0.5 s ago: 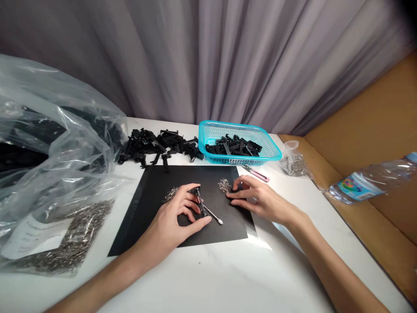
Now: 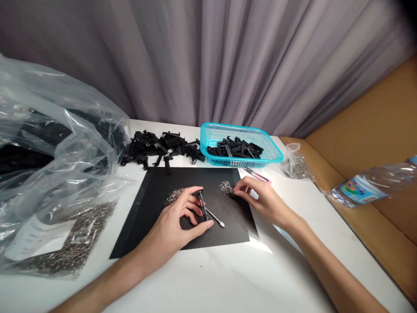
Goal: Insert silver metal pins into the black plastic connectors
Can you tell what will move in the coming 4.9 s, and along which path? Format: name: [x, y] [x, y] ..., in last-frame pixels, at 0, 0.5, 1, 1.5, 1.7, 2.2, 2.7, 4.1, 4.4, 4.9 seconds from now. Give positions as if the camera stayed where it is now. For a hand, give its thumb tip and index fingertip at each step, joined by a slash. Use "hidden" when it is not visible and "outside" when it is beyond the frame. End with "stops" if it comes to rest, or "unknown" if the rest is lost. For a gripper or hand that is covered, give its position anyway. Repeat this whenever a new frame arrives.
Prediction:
black plastic connector: [203, 205] [200, 205] [204, 206] [208, 210] [208, 210] [208, 212] [210, 215] [211, 220] stops
thin metal tool with white tip: [215, 217] [215, 217] [215, 217] [215, 217] [215, 217] [218, 205] hidden hidden [212, 200] [212, 200]
left hand: [211, 220]/[203, 191] [211, 218]/[201, 191] [213, 222]/[205, 192] [214, 228]/[210, 194] [214, 228]/[211, 195] [215, 228]/[208, 195] [218, 234]/[210, 200] [217, 235]/[213, 206] [218, 234]/[213, 208] [216, 234]/[212, 214]
right hand: [236, 191]/[234, 194] [231, 195]/[231, 195] [236, 189]/[228, 190] [227, 200]/[222, 198] [223, 197]/[222, 195] [220, 197]/[215, 197] [215, 203]/[212, 200] [216, 205]/[211, 208] [216, 206]/[211, 211] [217, 210]/[211, 217]

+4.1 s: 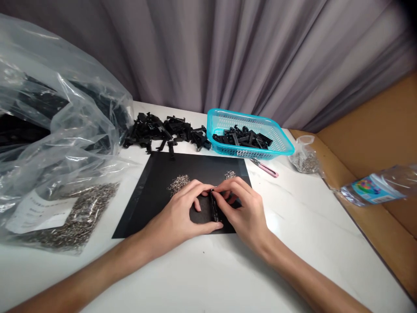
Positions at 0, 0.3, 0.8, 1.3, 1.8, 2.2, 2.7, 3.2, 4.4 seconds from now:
thin metal tool with white tip: hidden [219, 187] [218, 187] [219, 187] [221, 186] [222, 185] [224, 172] [244, 167] [246, 171]
right hand: [219, 193]/[215, 196] [220, 194]/[215, 199] [221, 197]/[214, 204] [223, 190]/[218, 189] [213, 192]/[216, 193] [225, 187]/[221, 183] [231, 179]/[223, 180] [241, 166]/[243, 171] [243, 168]/[248, 175]

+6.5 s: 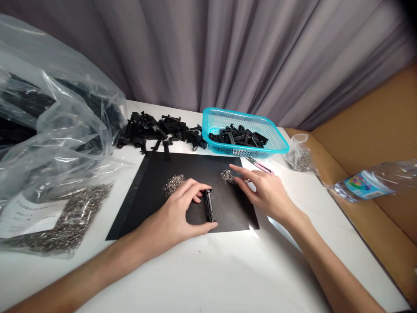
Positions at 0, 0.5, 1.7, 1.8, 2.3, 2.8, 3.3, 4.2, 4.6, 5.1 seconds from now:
thin metal tool with white tip: hidden hidden hidden hidden [243, 195] [239, 187] [234, 179] [210, 193] [222, 195] [217, 187]
right hand: [237, 179]/[232, 167] [230, 201]/[216, 193] [240, 180]/[234, 179] [241, 180]/[231, 179] [237, 183]/[225, 174] [242, 183]/[226, 169] [233, 191]/[221, 175] [222, 195]/[210, 186] [224, 192]/[215, 192] [218, 189]/[216, 187]

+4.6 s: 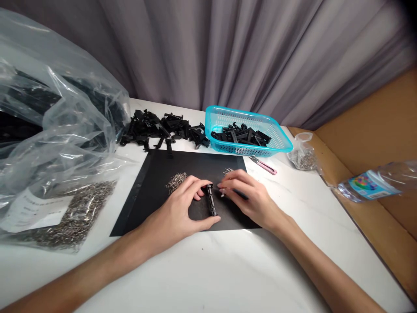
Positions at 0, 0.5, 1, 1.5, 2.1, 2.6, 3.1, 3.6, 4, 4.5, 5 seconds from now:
thin metal tool with white tip: [225, 193] [220, 185] [221, 185] [220, 186] [238, 174] [232, 184] [220, 186] [235, 179] [247, 173] [222, 171] hidden
left hand: [218, 217]/[213, 190] [218, 217]/[213, 188] [216, 216]/[215, 191] [216, 217]/[217, 191] [215, 217]/[216, 191] [214, 217]/[213, 188] [213, 216]/[212, 187] [213, 217]/[213, 188] [214, 215]/[212, 186] [207, 203]/[202, 168] [206, 214]/[209, 219]
right hand: [227, 190]/[217, 190] [220, 187]/[219, 184] [220, 187]/[218, 185] [220, 188]/[216, 189] [232, 179]/[227, 186] [235, 175]/[222, 186] [224, 181]/[217, 201] [222, 181]/[212, 199] [238, 173]/[231, 192] [218, 171]/[222, 178] [184, 156]/[180, 158]

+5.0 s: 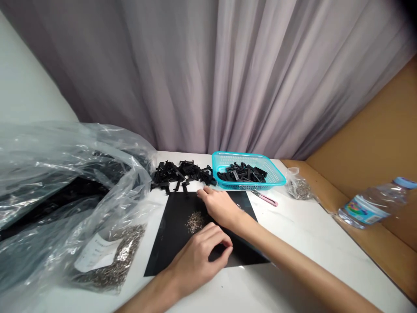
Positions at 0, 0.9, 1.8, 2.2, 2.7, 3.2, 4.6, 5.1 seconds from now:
black plastic connector: [185, 189] [209, 213] [202, 199] [206, 204] [211, 214] [216, 229] [219, 225] [220, 225]
thin metal tool with white tip: hidden hidden [225, 226] [228, 223] [232, 220] [243, 212] hidden hidden
left hand: [226, 247]/[230, 252] [212, 212]/[214, 204] [206, 201]/[202, 192] [210, 206]/[209, 189] [210, 204]/[216, 203] [227, 235]/[227, 230] [217, 234]/[222, 209] [218, 234]/[225, 210]
right hand: [203, 195]/[199, 197] [219, 212]/[217, 213] [224, 224]/[220, 228] [220, 242]/[213, 232] [231, 221]/[224, 222] [237, 213]/[233, 211] [224, 230]/[224, 233] [225, 234]/[224, 239]

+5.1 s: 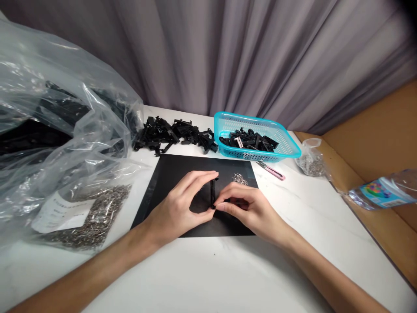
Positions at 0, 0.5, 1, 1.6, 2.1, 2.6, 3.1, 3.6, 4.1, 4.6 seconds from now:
black plastic connector: [212, 193] [214, 196] [214, 197] [213, 192] [213, 191] [213, 193] [215, 197] [217, 200] [217, 204] [212, 194]
thin metal tool with white tip: hidden hidden hidden [229, 205] [233, 201] [232, 208] [233, 196] [234, 198] [233, 195] [239, 177]
left hand: [209, 203]/[220, 178] [211, 206]/[221, 179] [211, 206]/[222, 180] [210, 202]/[219, 174] [211, 202]/[219, 173] [210, 202]/[220, 176] [211, 204]/[223, 180] [212, 204]/[225, 182] [215, 209]/[230, 186] [214, 207]/[217, 179]
right hand: [218, 205]/[215, 209] [219, 210]/[217, 215] [226, 210]/[218, 219] [222, 208]/[217, 210] [229, 201]/[229, 182] [231, 207]/[220, 190] [223, 208]/[221, 190] [216, 215]/[221, 195] [212, 221]/[218, 207] [240, 176]/[231, 193]

